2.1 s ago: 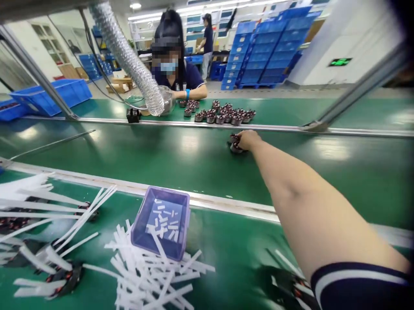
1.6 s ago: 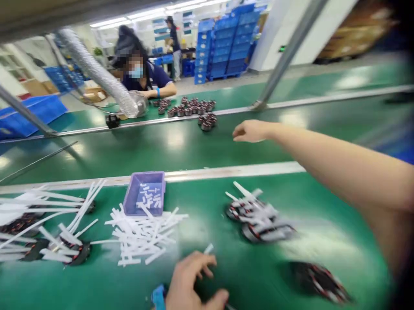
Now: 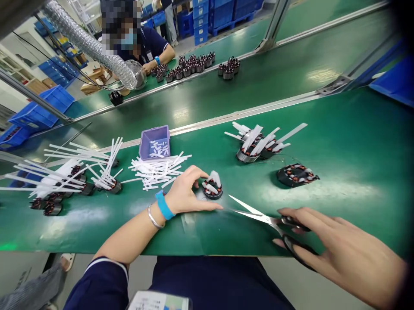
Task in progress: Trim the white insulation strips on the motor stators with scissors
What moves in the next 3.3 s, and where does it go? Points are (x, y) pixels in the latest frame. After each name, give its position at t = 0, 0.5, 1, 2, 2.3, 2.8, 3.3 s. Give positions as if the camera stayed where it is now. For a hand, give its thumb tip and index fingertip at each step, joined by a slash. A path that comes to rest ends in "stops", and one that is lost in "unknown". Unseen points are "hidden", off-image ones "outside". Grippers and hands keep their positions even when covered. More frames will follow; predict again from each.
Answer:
black-handled scissors: (275, 222) (275, 223) (275, 224) (240, 211) (244, 211) (252, 209) (259, 208)
white insulation strip: hidden hidden hidden (206, 180) (205, 181) (146, 142) (192, 161)
left hand: (223, 212)/(210, 180) (229, 229)/(229, 206) (212, 214)/(205, 188) (217, 195)/(213, 191) (215, 189)/(211, 191) (164, 150)/(161, 152) (198, 174)/(196, 169)

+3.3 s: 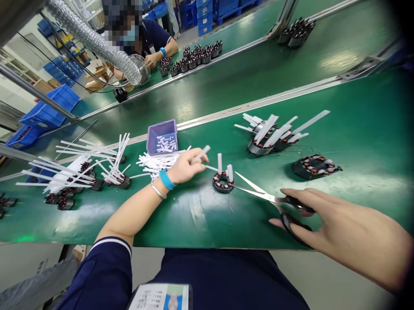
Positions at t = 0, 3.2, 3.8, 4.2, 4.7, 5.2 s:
black-handled scissors: (275, 201) (350, 210) (404, 226) (304, 229) (290, 214) (261, 207)
motor stator with white insulation: (223, 182) (224, 181) (285, 174) (288, 177) stops
motor stator with white insulation: (261, 143) (261, 143) (261, 143) (260, 141) (219, 171) (219, 177)
left hand: (208, 168)/(206, 163) (233, 203)/(230, 163) (305, 195)/(289, 169) (273, 155)/(261, 136) (234, 191)/(219, 166) (236, 195)/(213, 172)
right hand: (276, 208)/(282, 196) (299, 207)/(331, 194) (340, 217)/(371, 206) (279, 234)/(299, 210) (286, 221)/(290, 205) (269, 216)/(270, 203)

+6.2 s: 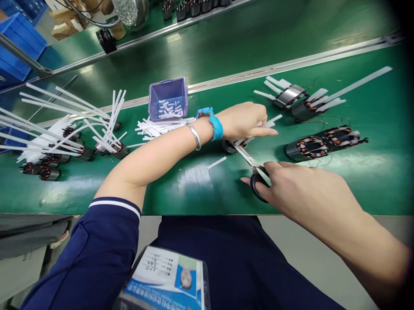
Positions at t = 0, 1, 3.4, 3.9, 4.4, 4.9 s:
black-handled scissors: (254, 167) (272, 165) (388, 194) (376, 188) (327, 189) (318, 155)
motor stator with white insulation: (233, 143) (233, 139) (255, 129) (340, 142) (336, 142) (336, 142)
motor stator with white insulation: (308, 107) (308, 107) (308, 107) (308, 107) (298, 101) (230, 137)
left hand: (277, 135)/(246, 137) (261, 143)/(250, 120) (267, 146)/(270, 122) (349, 149)/(343, 101) (311, 112)/(294, 102) (256, 143)/(232, 127)
right hand: (255, 175)/(274, 183) (265, 177)/(291, 179) (349, 186)/(372, 176) (333, 180)/(356, 170) (300, 186)/(318, 169) (292, 161)/(306, 142)

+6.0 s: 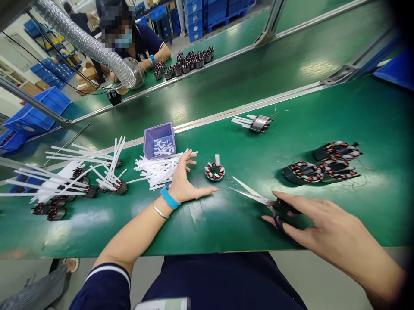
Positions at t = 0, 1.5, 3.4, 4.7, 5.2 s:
black-handled scissors: (269, 204) (266, 196) (259, 190) (373, 226) (379, 225)
motor stator with white insulation: (215, 171) (215, 171) (215, 171) (238, 164) (299, 160)
left hand: (219, 190)/(195, 150) (195, 164)/(188, 147) (153, 135)/(154, 143) (249, 177)/(246, 160) (293, 163)/(280, 136)
right hand: (272, 212)/(268, 194) (263, 205)/(278, 198) (260, 195)/(264, 189) (307, 213)/(336, 199) (315, 212)/(341, 199)

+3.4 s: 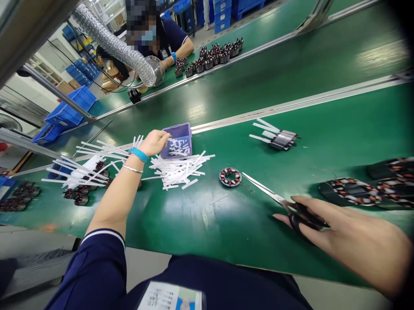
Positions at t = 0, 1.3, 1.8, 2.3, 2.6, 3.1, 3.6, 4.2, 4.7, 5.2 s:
black-handled scissors: (286, 204) outside outside outside (353, 243) (291, 197) (279, 181) (300, 201) (280, 175) (277, 166)
motor stator with white insulation: (230, 177) (262, 172) (345, 176) (341, 178) stops
motor stator with white insulation: (283, 140) (283, 140) (283, 140) (253, 162) (252, 167) (239, 167) (242, 167) (242, 167) (242, 165) (239, 168)
left hand: (170, 135)/(170, 143) (275, 189)/(273, 169) (338, 178)/(321, 144) (250, 171)/(253, 159) (248, 174)/(234, 153) (250, 180)/(236, 166) (243, 169)/(239, 171) (229, 147)/(221, 158) (257, 158)/(243, 158) (247, 158)/(236, 157)
right hand: (286, 210)/(293, 203) (352, 241)/(400, 232) (363, 242)/(407, 233) (354, 239)/(394, 227) (327, 241)/(346, 223) (296, 202)/(306, 198) (289, 184)/(295, 185) (304, 206)/(319, 200) (285, 183)/(299, 181) (286, 171)/(292, 165)

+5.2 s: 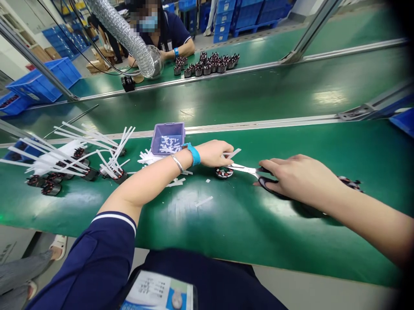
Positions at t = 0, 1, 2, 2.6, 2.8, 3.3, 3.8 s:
black-handled scissors: (255, 172) hidden (266, 217) (267, 214) (266, 212) (294, 220) (354, 264)
motor stator with white insulation: (224, 171) (223, 169) (223, 169) (223, 169) (223, 169) (232, 170) (226, 162)
left hand: (233, 163)/(224, 160) (181, 156)/(172, 163) (181, 179)/(182, 179) (204, 183)/(209, 180) (203, 180)/(206, 181) (225, 176)/(232, 173) (224, 171)/(230, 160)

